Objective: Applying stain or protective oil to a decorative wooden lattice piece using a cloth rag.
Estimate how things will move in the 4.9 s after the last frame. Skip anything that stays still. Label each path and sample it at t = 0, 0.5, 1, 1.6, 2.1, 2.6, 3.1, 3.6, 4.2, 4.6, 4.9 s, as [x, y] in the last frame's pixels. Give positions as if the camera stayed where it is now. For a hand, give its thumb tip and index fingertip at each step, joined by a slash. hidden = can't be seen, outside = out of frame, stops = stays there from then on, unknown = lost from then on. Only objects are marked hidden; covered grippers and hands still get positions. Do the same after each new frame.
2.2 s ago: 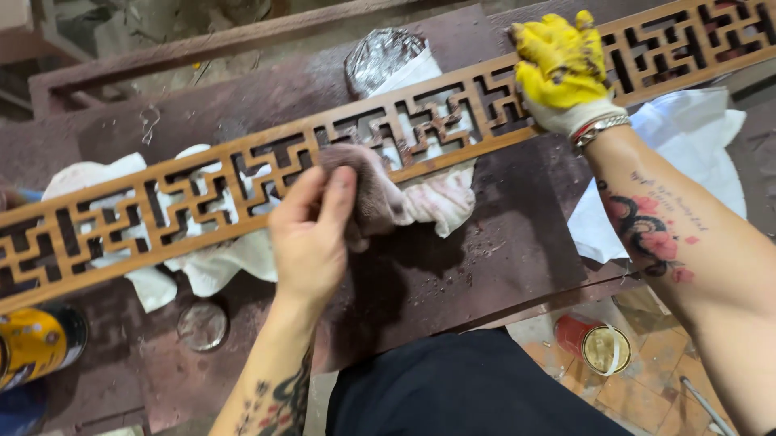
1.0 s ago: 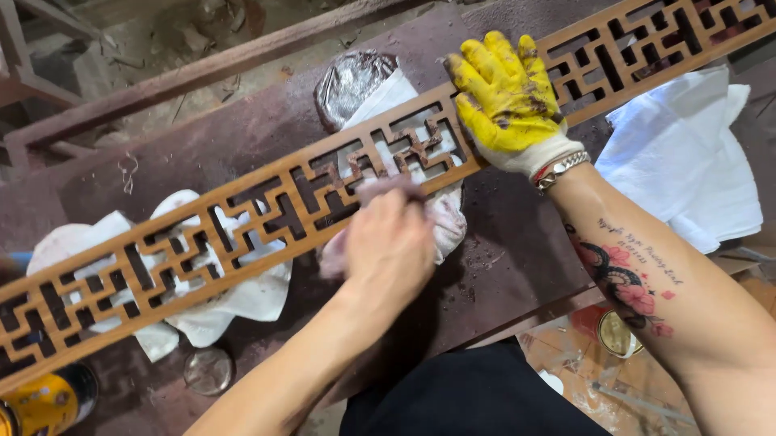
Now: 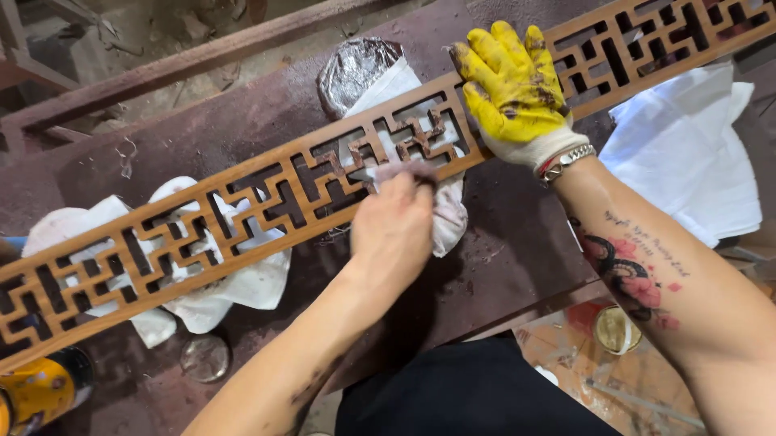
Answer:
stained pinkish-brown cloth rag: [403, 184] [380, 197] [366, 212] [385, 181] [389, 149] [404, 176] [380, 188] [292, 191] [304, 183] [310, 177] [306, 165]
left hand: [415, 205]/[414, 193] [403, 216]/[400, 202] [396, 217]/[394, 206] [410, 190]/[413, 175] [417, 160]/[413, 145] [430, 190]/[428, 166] [405, 209]/[406, 179] [295, 179]/[268, 146] [328, 151]/[311, 159] [330, 153]/[313, 163] [329, 151]/[268, 127]
right hand: [472, 91]/[460, 47] [469, 91]/[458, 48] [467, 91]/[457, 50] [465, 111]/[457, 81] [477, 124]/[473, 110] [460, 71]/[448, 30] [469, 79]/[462, 26] [475, 77]/[465, 25] stops

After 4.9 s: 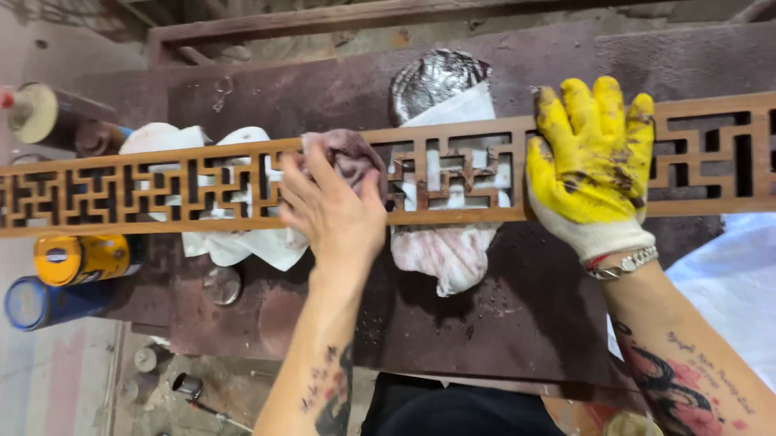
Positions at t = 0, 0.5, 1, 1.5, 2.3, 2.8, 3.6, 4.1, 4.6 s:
stained pinkish-brown cloth rag: [346, 173] [346, 177] [350, 176] [354, 188] [352, 184] [353, 181] [355, 183] [356, 189] [352, 181]
left hand: [372, 166]/[323, 131] [379, 143]/[311, 92] [379, 168]/[312, 114] [380, 147]/[308, 94] [379, 150]/[308, 94] [379, 156]/[309, 105] [376, 155]/[304, 107] [377, 144]/[308, 95] [377, 171]/[312, 120]

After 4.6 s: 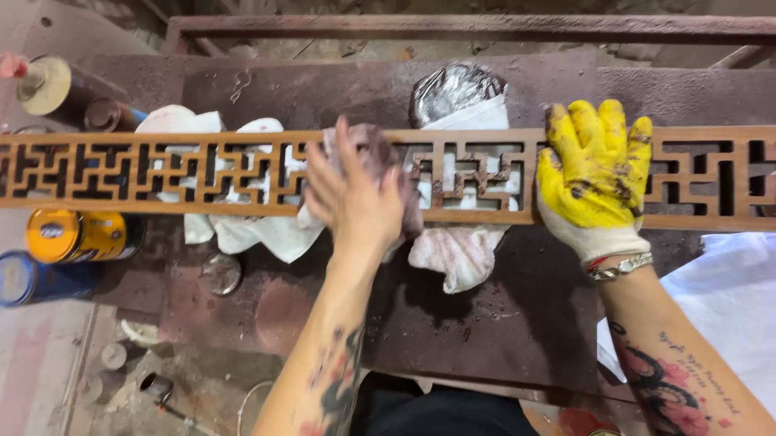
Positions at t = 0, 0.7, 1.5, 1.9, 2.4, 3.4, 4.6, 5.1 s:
stained pinkish-brown cloth rag: [370, 179] [375, 179] [370, 189] [366, 189] [232, 236] [365, 167] [295, 195] [342, 165]
left hand: [394, 172]/[338, 119] [397, 175]/[338, 120] [394, 179]/[331, 126] [390, 197]/[324, 145] [150, 238]/[182, 219] [387, 179]/[394, 151] [313, 164]/[338, 151] [355, 172]/[372, 164]

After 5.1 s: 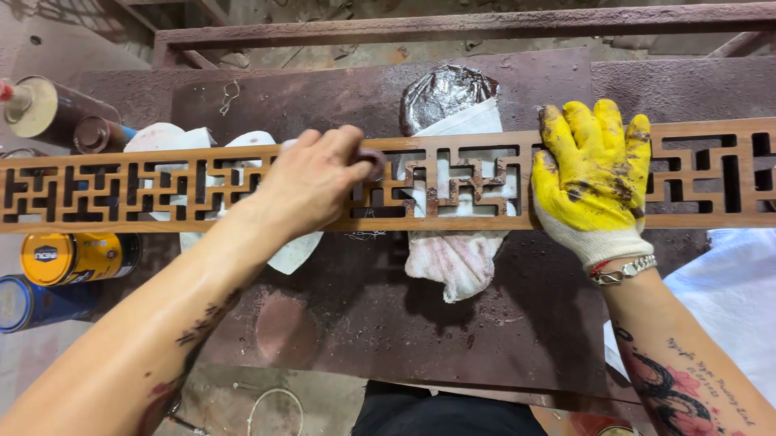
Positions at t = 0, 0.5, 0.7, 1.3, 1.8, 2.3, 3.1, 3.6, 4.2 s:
stained pinkish-brown cloth rag: [339, 170] [330, 170] [341, 171] [338, 170] [327, 175] [331, 169] [318, 179] [334, 179] [335, 174]
left hand: [353, 177]/[370, 168] [347, 192]/[350, 182] [361, 190]/[365, 177] [354, 180]/[361, 177] [353, 186]/[362, 178] [353, 180]/[358, 173] [339, 208]/[351, 197] [349, 196]/[369, 186] [344, 193]/[363, 176]

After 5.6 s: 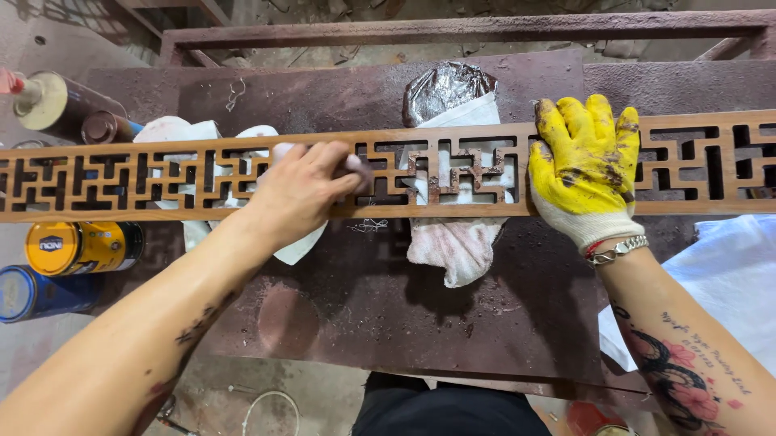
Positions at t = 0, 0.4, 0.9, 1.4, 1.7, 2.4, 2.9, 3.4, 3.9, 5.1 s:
stained pinkish-brown cloth rag: [327, 172] [364, 187] [384, 175] [390, 171] [387, 176] [384, 188] [395, 179] [403, 207] [349, 237] [442, 222]
left hand: [344, 196]/[357, 179] [428, 193]/[403, 182] [438, 180]/[413, 185] [434, 179]/[414, 187] [428, 179]/[412, 186] [427, 195]/[409, 198] [446, 180]/[420, 187] [445, 226]/[428, 229] [388, 249]/[377, 239] [445, 246]/[447, 231]

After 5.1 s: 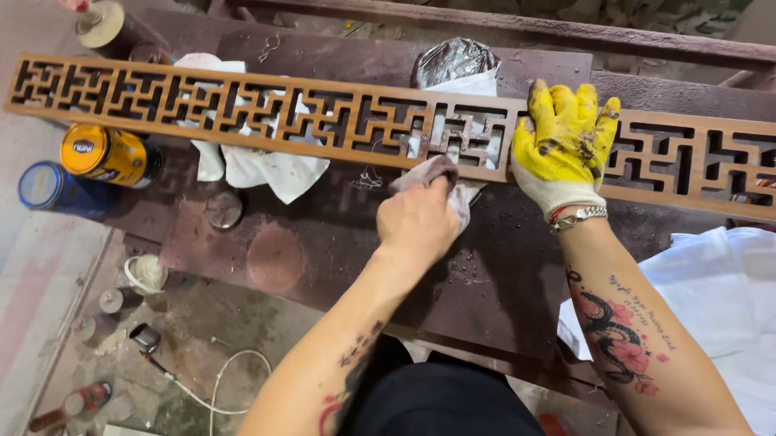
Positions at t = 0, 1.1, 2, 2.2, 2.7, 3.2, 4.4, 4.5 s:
stained pinkish-brown cloth rag: [430, 184] [304, 152] [378, 157] [389, 144] [389, 153] stops
left hand: [428, 204]/[434, 195] [295, 194]/[307, 148] [383, 150]/[372, 151] [392, 144]/[383, 143] [394, 138]/[382, 145] [391, 150]/[387, 155] [388, 153]/[381, 157] [388, 146]/[387, 153]
right hand: [520, 123]/[533, 84] [526, 130]/[551, 87] [602, 124]/[635, 88] [601, 124]/[638, 88] [599, 125]/[627, 91] stops

